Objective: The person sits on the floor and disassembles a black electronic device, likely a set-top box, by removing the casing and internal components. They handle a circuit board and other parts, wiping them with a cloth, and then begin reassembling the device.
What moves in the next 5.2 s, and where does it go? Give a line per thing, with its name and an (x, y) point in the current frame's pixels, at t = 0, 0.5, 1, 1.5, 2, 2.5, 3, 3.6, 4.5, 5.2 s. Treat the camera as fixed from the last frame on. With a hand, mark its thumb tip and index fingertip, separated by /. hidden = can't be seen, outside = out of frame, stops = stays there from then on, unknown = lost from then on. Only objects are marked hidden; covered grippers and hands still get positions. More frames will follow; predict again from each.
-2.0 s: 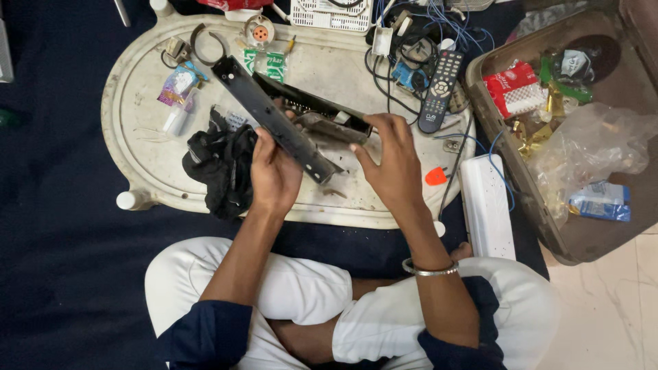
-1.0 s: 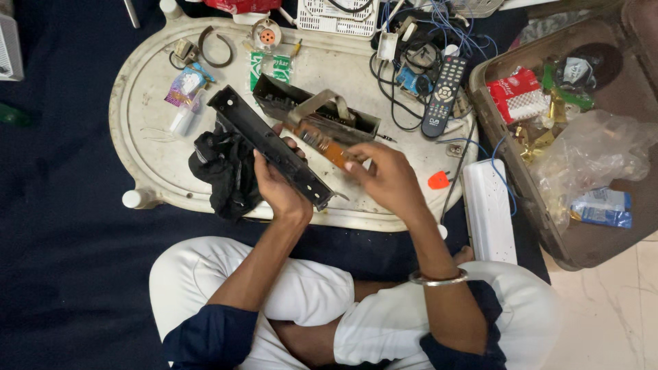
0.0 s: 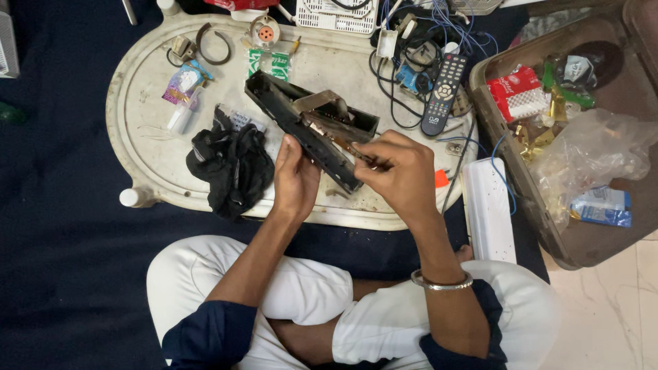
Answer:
narrow orange-brown circuit board: (339, 142) (338, 140) (336, 136) (335, 135) (330, 129) (332, 134) (328, 136) (331, 125) stops
right hand: (358, 162)/(358, 146) (353, 161)/(353, 147) (353, 160)/(350, 142) (352, 154)/(352, 132) (353, 151)/(354, 128) (348, 162)/(349, 154) (352, 163)/(343, 156) (358, 144)/(361, 129) (355, 147)/(359, 135) (357, 147)/(359, 130)

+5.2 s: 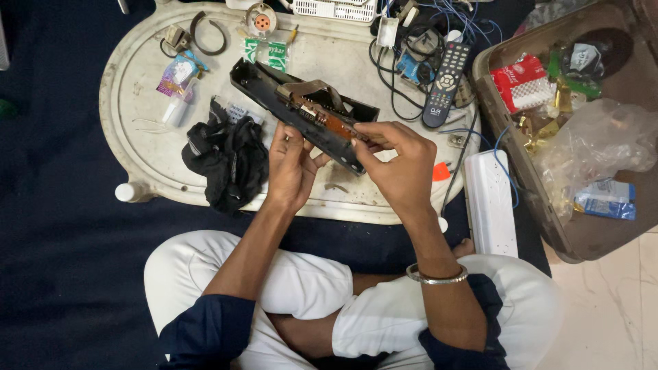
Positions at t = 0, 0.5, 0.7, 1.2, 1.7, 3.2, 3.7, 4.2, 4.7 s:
narrow orange-brown circuit board: (328, 120) (331, 122) (330, 122) (330, 124) (330, 125) (326, 130) stops
right hand: (357, 141)/(359, 123) (360, 140)/(362, 126) (361, 139)/(365, 128) (356, 148)/(360, 145) (360, 151)/(362, 142) (360, 154)/(360, 144) (352, 152)/(356, 146) (351, 150)/(353, 141) (319, 171)/(318, 153)

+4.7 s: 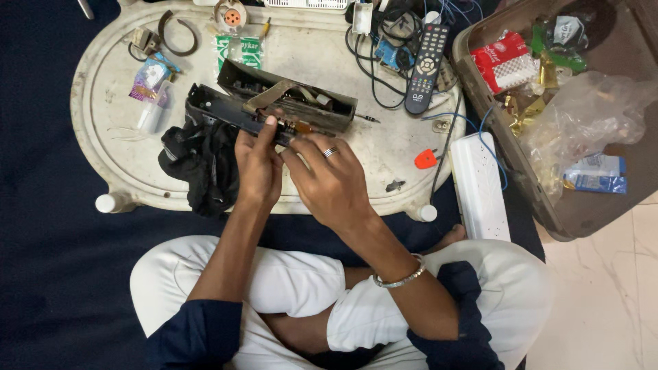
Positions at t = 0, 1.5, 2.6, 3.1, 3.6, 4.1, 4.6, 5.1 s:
long black plastic front panel: (260, 121) (275, 126) (308, 142) (311, 128) (305, 126) (307, 121) (317, 126) (326, 122)
narrow orange-brown circuit board: (296, 126) (313, 134) (334, 145) (334, 139) (340, 138) (341, 135) (344, 132) (349, 127)
crumpled black cloth: (203, 160) (203, 160) (203, 160) (203, 160) (225, 115) (190, 116) (194, 127) (212, 132)
left hand: (269, 116)/(271, 107) (283, 125)/(284, 105) (327, 147)/(321, 134) (279, 156)/(274, 146) (210, 150)/(202, 146) (181, 141)/(142, 129) (174, 138)/(139, 113) (241, 149)/(201, 126)
right hand: (291, 166)/(288, 147) (324, 156)/(323, 129) (336, 172)/(331, 136) (335, 167)/(337, 131) (335, 163)/(342, 128) (335, 160)/(340, 123) (346, 158)/(342, 114) (353, 151)/(347, 112)

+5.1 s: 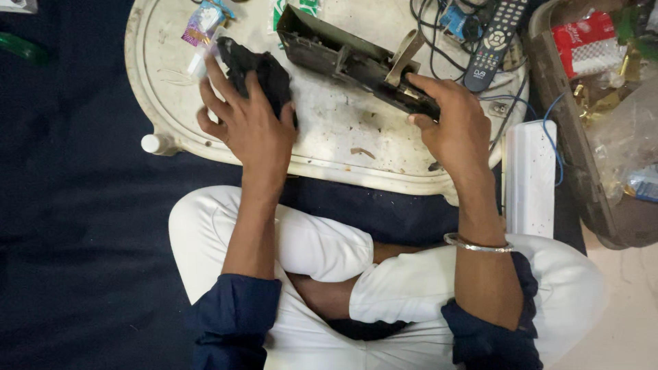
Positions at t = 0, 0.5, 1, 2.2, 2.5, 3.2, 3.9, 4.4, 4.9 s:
long black plastic front panel: (385, 84) (382, 83) (384, 86) (370, 66) (341, 86) (336, 102) (325, 115) stops
narrow orange-brown circuit board: (409, 92) (408, 92) (408, 94) (395, 87) (363, 106) (361, 115) (352, 119) (375, 108) (372, 117)
crumpled black cloth: (259, 82) (253, 99) stops
left hand: (289, 104)/(252, 74) (366, 197)/(378, 195) (377, 192)/(388, 191) (332, 98)/(336, 101) (306, 90)/(316, 101) (312, 101)/(331, 98) (299, 97)/(326, 93) (299, 101)/(319, 97) (297, 99)/(316, 95)
right hand: (409, 120)/(411, 74) (411, 119)/(410, 74) (410, 119)/(408, 74) (382, 114)/(398, 72) (361, 129)/(373, 97) (360, 131)/(364, 108) (351, 128)/(356, 113) (383, 116)/(389, 102) (386, 131)/(393, 117)

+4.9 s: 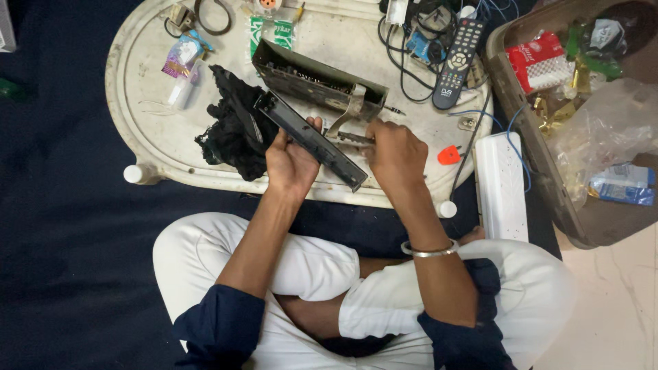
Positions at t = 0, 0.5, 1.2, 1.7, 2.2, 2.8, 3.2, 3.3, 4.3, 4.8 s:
long black plastic front panel: (311, 141) (313, 142) (307, 134) (316, 105) (310, 102) (309, 99) (302, 101) (301, 104) (288, 108) (289, 107)
narrow orange-brown circuit board: (354, 139) (349, 136) (337, 134) hidden hidden hidden hidden hidden hidden hidden
left hand: (283, 124)/(300, 120) (283, 127)/(302, 122) (278, 121)/(296, 115) (299, 126)/(306, 113) (323, 134)/(322, 121) (324, 131)/(329, 119) (336, 138)/(332, 127) (342, 143)/(336, 128) (334, 144)/(337, 135) (341, 144)/(344, 134)
right hand: (367, 151)/(372, 138) (345, 135)/(343, 125) (343, 196)/(344, 148) (347, 160)/(354, 124) (349, 157)/(355, 120) (347, 156)/(354, 115) (345, 158)/(347, 112) (348, 156)/(349, 112) (340, 150)/(348, 115) (341, 155)/(344, 115)

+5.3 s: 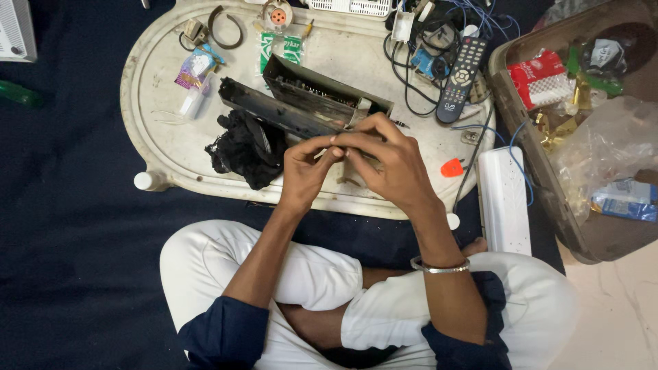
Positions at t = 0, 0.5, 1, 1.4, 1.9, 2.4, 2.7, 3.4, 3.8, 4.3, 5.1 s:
long black plastic front panel: (291, 118) (292, 109) (293, 89) (275, 105) (280, 109) (283, 108) (285, 107) (291, 111) stops
left hand: (341, 151)/(343, 140) (338, 150)/(340, 131) (332, 146)/(318, 146) (309, 136)/(300, 99) (315, 140)/(307, 99) (318, 139)/(307, 100) (320, 140)/(309, 99) (325, 145)/(319, 104) stops
right hand: (347, 152)/(338, 138) (348, 150)/(341, 138) (355, 135)/(355, 130) (345, 143)/(350, 142) (366, 132)/(371, 121) (362, 131)/(381, 132) (360, 139)/(366, 126) (355, 151)/(352, 143) (354, 153)/(351, 144) (354, 153)/(360, 137) (363, 146)/(353, 139)

